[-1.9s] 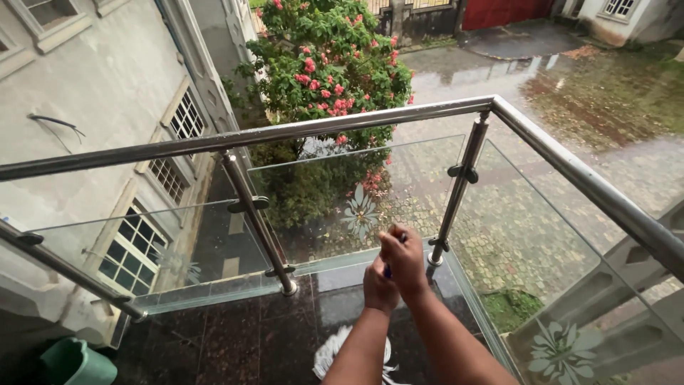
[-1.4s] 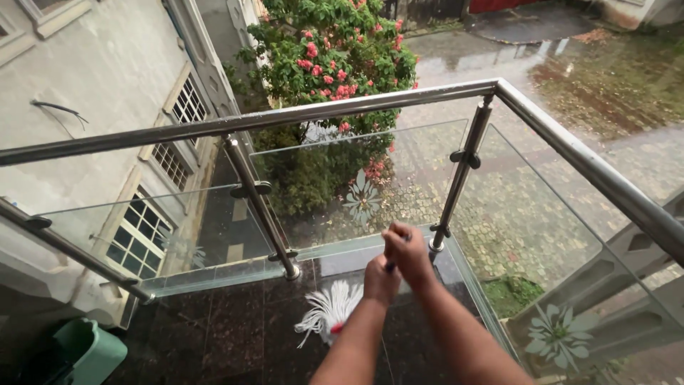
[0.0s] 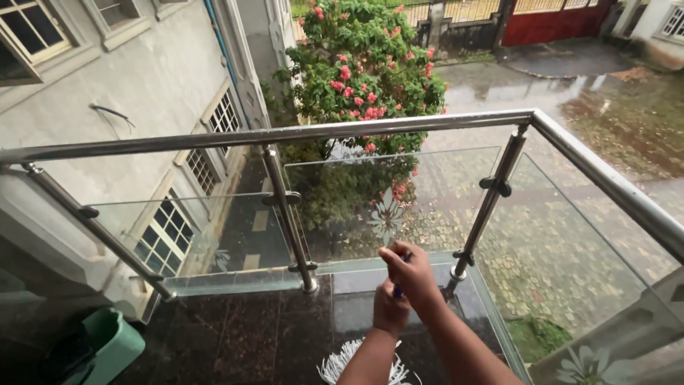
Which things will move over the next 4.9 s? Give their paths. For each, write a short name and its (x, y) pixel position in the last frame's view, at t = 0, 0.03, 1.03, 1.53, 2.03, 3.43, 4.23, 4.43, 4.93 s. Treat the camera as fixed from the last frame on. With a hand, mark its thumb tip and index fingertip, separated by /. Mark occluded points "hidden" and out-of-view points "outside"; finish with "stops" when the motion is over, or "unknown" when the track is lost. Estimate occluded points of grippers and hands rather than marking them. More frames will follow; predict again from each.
white string mop with red hub: (346, 366) (346, 364) (382, 333) (387, 325) (400, 337) (394, 321) (346, 321) (340, 334) (332, 328)
left hand: (408, 284)/(407, 280) (410, 283)/(409, 276) (450, 302)/(449, 295) (451, 305)/(447, 301) (453, 297)/(453, 282) (468, 293)/(471, 282) (393, 296)/(398, 291) (391, 308)/(395, 301) (387, 315)/(389, 305)
right hand: (383, 253)/(395, 267) (384, 252)/(395, 267) (444, 279)/(447, 296) (438, 279)/(447, 295) (428, 289)/(441, 300) (461, 265)/(467, 278) (374, 283)/(385, 293) (369, 289)/(380, 298) (363, 302)/(370, 310)

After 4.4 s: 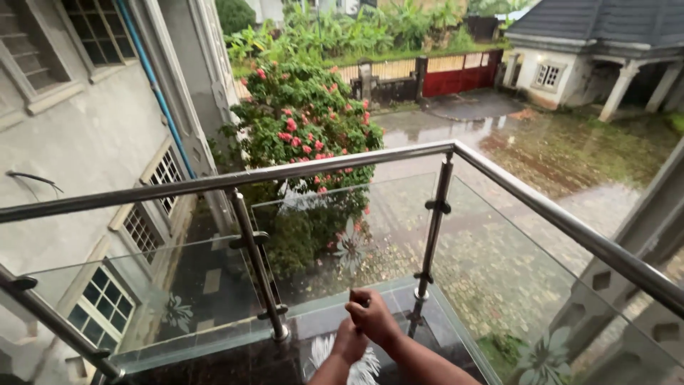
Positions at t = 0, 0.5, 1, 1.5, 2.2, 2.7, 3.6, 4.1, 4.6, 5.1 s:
white string mop with red hub: (325, 356) (317, 353) (357, 372) (312, 364) outside (299, 367) (339, 365) outside (366, 353) (387, 380)
left hand: (367, 325)/(370, 318) (364, 333)/(365, 324) (368, 320)/(367, 320) (357, 341)/(356, 338) (351, 336)/(350, 335) (346, 330)/(343, 327) (392, 328)/(391, 323) (418, 337)/(419, 333) (419, 325)/(418, 321) (404, 337)/(407, 329)
right hand: (347, 305)/(358, 312) (343, 320)/(350, 326) (342, 290)/(352, 297) (337, 329)/(344, 335) (330, 310)/(340, 317) (322, 316)/(333, 325) (366, 308)/(377, 318) (393, 295)/(403, 307) (394, 309)/(408, 318) (383, 304)/(393, 313)

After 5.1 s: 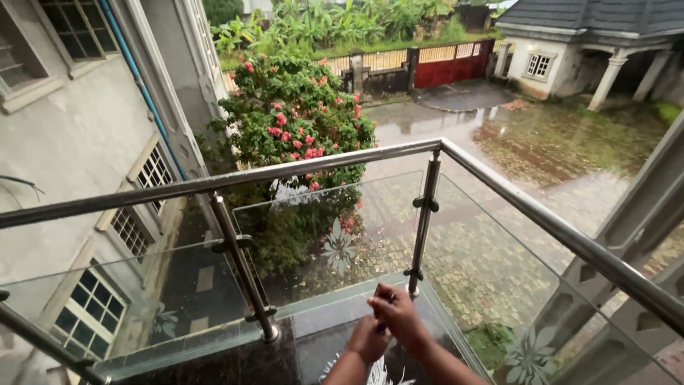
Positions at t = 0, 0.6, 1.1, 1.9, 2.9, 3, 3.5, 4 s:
white string mop with red hub: (374, 374) (330, 359) (307, 366) (296, 378) (285, 382) (280, 381) (284, 381) (323, 349)
left hand: (392, 330)/(394, 322) (381, 333)/(381, 327) (352, 329)/(352, 322) (343, 329)/(342, 333) (338, 344)/(337, 344) (335, 359)/(337, 357) (318, 377)/(328, 372) (368, 357)/(371, 352)
right hand: (369, 300)/(379, 308) (360, 323)/(369, 330) (336, 316)/(344, 322) (321, 316)/(331, 323) (319, 328)/(325, 335) (313, 334)/(320, 341) (295, 355)/(303, 353) (326, 335)/(335, 332)

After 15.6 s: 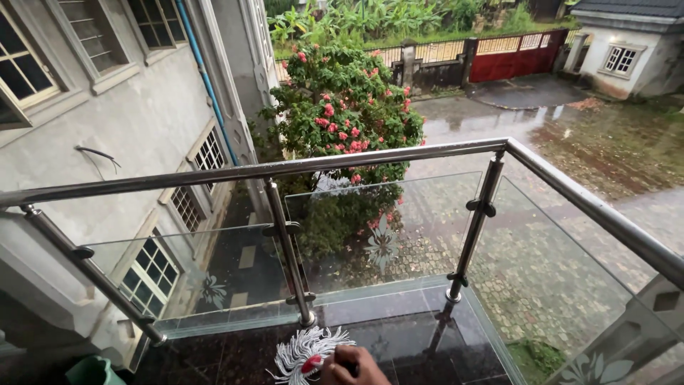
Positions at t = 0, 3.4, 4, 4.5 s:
white string mop with red hub: (310, 359) (348, 368) (383, 368) (421, 342)
right hand: (333, 368)/(335, 367) (414, 346)/(417, 351) (402, 350)/(411, 351) (440, 349)/(438, 346)

